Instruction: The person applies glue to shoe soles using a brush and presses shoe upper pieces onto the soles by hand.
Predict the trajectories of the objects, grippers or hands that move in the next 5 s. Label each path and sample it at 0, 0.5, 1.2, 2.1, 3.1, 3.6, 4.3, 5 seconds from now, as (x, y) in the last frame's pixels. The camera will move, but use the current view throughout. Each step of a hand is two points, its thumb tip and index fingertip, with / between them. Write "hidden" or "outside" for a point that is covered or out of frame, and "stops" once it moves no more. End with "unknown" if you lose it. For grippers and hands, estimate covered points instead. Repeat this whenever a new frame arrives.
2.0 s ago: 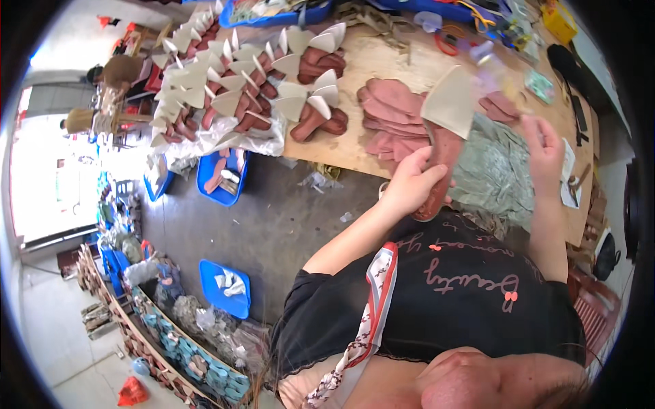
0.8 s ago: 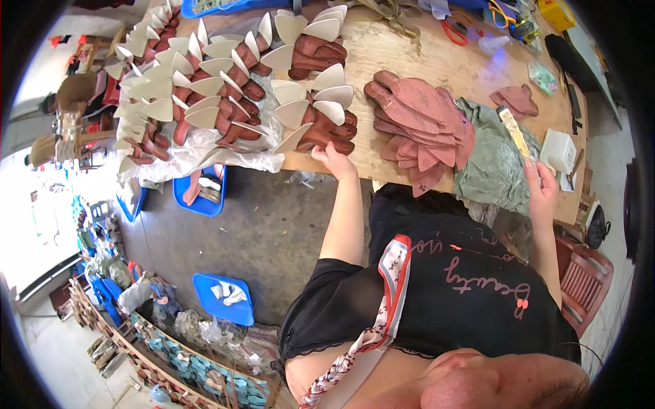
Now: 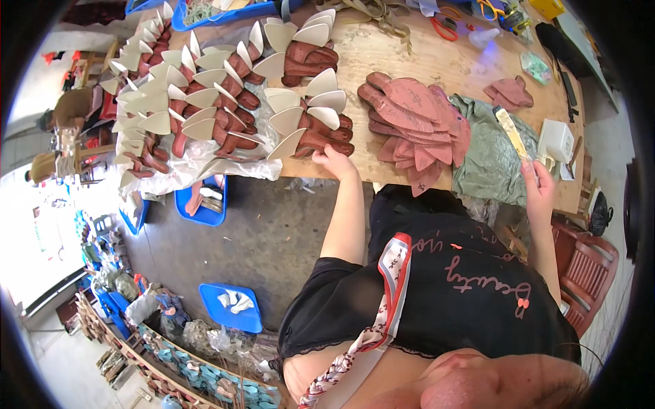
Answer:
glue brush: (512, 134) (514, 139) (568, 177) (551, 187) (543, 179) (543, 176) (542, 176) (558, 189)
red-brown sole with cream toe: (509, 94) (509, 94) (509, 94) (514, 90) (507, 94) (524, 96) (556, 151) (581, 162)
left hand: (325, 145)/(319, 146) (323, 151)/(315, 152) (499, 115)/(499, 97) (508, 94)/(499, 85) (506, 99)/(498, 90) (519, 113)/(514, 102) (552, 157)/(554, 155) (573, 170)/(580, 167)
right hand: (525, 166)/(522, 170) (527, 170)/(524, 173) (569, 198)/(564, 199) (559, 200)/(554, 205) (548, 188)/(546, 197) (546, 183)/(542, 186) (544, 179)/(541, 183) (587, 173)/(583, 176)

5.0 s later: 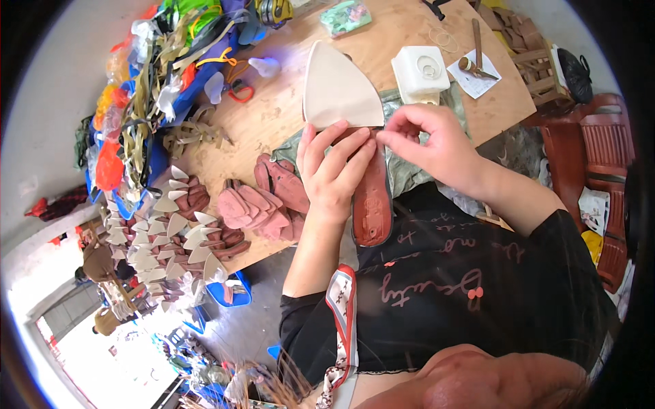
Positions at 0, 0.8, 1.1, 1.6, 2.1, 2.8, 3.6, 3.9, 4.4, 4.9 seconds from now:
glue brush: (435, 140) (419, 180) stops
red-brown sole with cream toe: (358, 141) (254, 299) (251, 324) (267, 323) (290, 320) (281, 315) (259, 325) (266, 320) (285, 302) (270, 302)
left hand: (365, 157)/(370, 143) (279, 276)/(278, 273) (281, 299)/(278, 304) (293, 300)/(291, 301) (308, 303)/(310, 296) (298, 296)/(299, 293) (283, 300)/(283, 294) (289, 299)/(290, 293) (303, 286)/(304, 281) (294, 284)/(294, 275)
right hand: (384, 142)/(396, 142) (298, 263)/(303, 256) (300, 296)/(301, 294) (315, 301)/(317, 292) (326, 273)/(332, 267) (311, 268)/(316, 261) (316, 276)/(319, 277) (315, 277)/(312, 270) (320, 255)/(325, 257) (346, 253)/(348, 256)

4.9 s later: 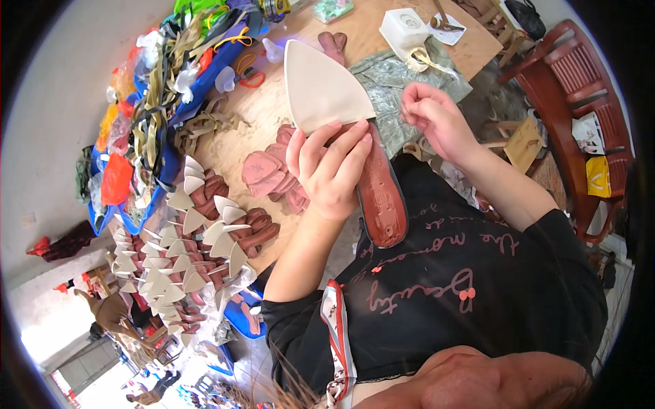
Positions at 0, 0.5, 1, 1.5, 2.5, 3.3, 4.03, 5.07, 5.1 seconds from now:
glue brush: (436, 65) (436, 65) (436, 65) (436, 65) (437, 50) (439, 38) (447, 48) (461, 2) (460, 3)
red-brown sole with cream toe: (353, 138) (361, 139) (376, 117) (380, 111) (388, 93) (386, 90) (390, 75) (401, 51) (401, 51)
left hand: (365, 152)/(364, 138) (372, 159)/(374, 144) (381, 138)/(385, 127) (390, 121)/(395, 114) (391, 87)/(387, 88) (386, 84)/(381, 83) (383, 68)/(384, 68) (386, 43)/(389, 43) (386, 43)/(389, 42)
right hand: (407, 106)/(409, 111) (393, 124)/(389, 122) (398, 107)/(397, 109) (484, 176)/(488, 177) (435, 80)/(441, 82) (442, 66)/(451, 72) (450, 82)/(456, 89) (466, 45)/(468, 54) (466, 46)/(468, 54)

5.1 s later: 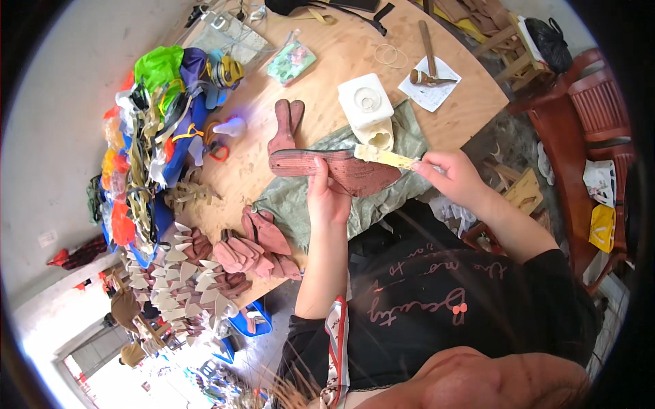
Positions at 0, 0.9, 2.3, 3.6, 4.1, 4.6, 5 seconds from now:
glue brush: (388, 158) (296, 191) (312, 240) (237, 272) (199, 323) (194, 331) (197, 339)
red-brown sole with cream toe: (336, 169) (297, 190) (283, 195) (286, 199) (261, 231) (259, 256) (256, 267)
left hand: (316, 162)/(323, 155) (260, 196)/(276, 176) (251, 216)/(261, 191) (285, 217)/(257, 203) (271, 243)/(282, 241) (268, 271)/(278, 269) (263, 280)/(273, 279)
right hand: (419, 167)/(425, 171) (383, 162)/(398, 167) (412, 162)/(426, 160) (315, 225)/(322, 202) (300, 226)/(312, 221) (260, 238)/(279, 231) (271, 245)/(288, 235)

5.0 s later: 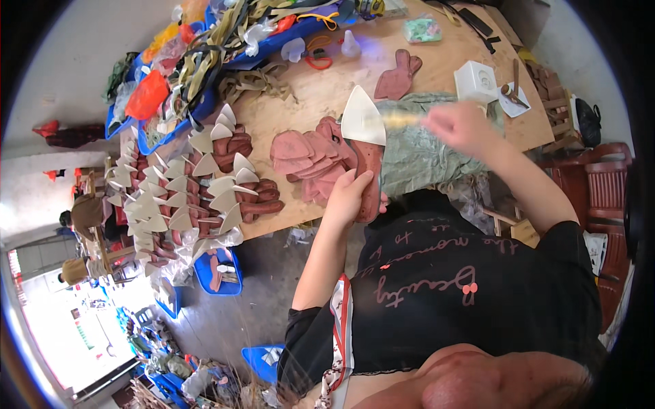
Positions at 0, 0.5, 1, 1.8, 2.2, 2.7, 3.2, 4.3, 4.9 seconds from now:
glue brush: (401, 120) (367, 157) (352, 100) (404, 135) (406, 138) (403, 142) (402, 147) (491, 124) (484, 125)
red-brown sole with cream toe: (366, 151) (359, 171) (315, 197) (266, 204) (268, 207) (267, 206) (269, 210) (255, 216) (264, 209)
left hand: (369, 169)/(376, 175) (360, 188)/(368, 192) (317, 216)/(329, 214) (262, 212)/(249, 211) (262, 215)/(256, 215) (262, 214)/(257, 214) (264, 217)/(258, 216) (253, 221)/(248, 222) (262, 216)/(255, 218)
right hand: (428, 119)/(440, 121) (400, 146)/(416, 143) (386, 105)/(392, 109) (431, 138)/(438, 142) (434, 141)/(441, 144) (431, 145)/(439, 149) (430, 151)/(439, 154) (497, 138)/(498, 145) (377, 168)/(370, 160)

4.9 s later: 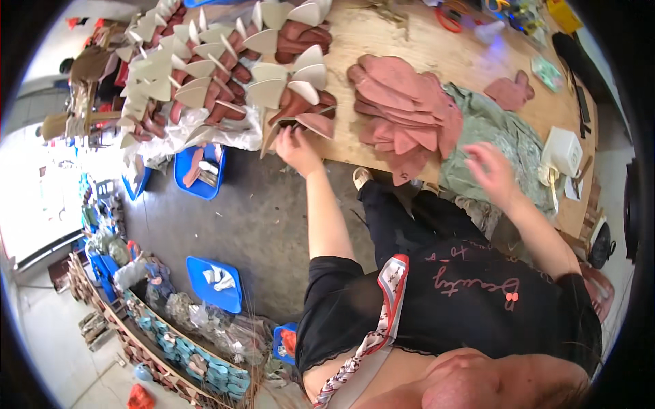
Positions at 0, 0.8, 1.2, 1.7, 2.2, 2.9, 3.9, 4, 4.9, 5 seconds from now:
red-brown sole with cream toe: (280, 125) (284, 120) (289, 114) (293, 117) stops
red-brown sole with cream toe: (305, 123) (333, 135) (304, 164) (280, 170) (283, 158) (310, 127) (314, 122) (312, 121) (312, 126) (312, 126)
left hand: (299, 129)/(289, 127) (309, 136)/(302, 132) (295, 148)/(281, 142) (282, 150)/(267, 150) (288, 153)/(285, 152) (298, 139)/(295, 131) (295, 130)/(289, 125) (294, 132)/(287, 128) (290, 153)/(307, 138) (283, 156)/(305, 136)
right hand: (473, 161)/(471, 147) (342, 122)/(341, 115) (339, 124)/(339, 121) (336, 132)/(336, 131) (333, 131)/(334, 129) (340, 139)/(340, 130) (377, 187)/(376, 171) (380, 188)/(378, 171) (348, 110)/(351, 100) (347, 108)/(349, 100)

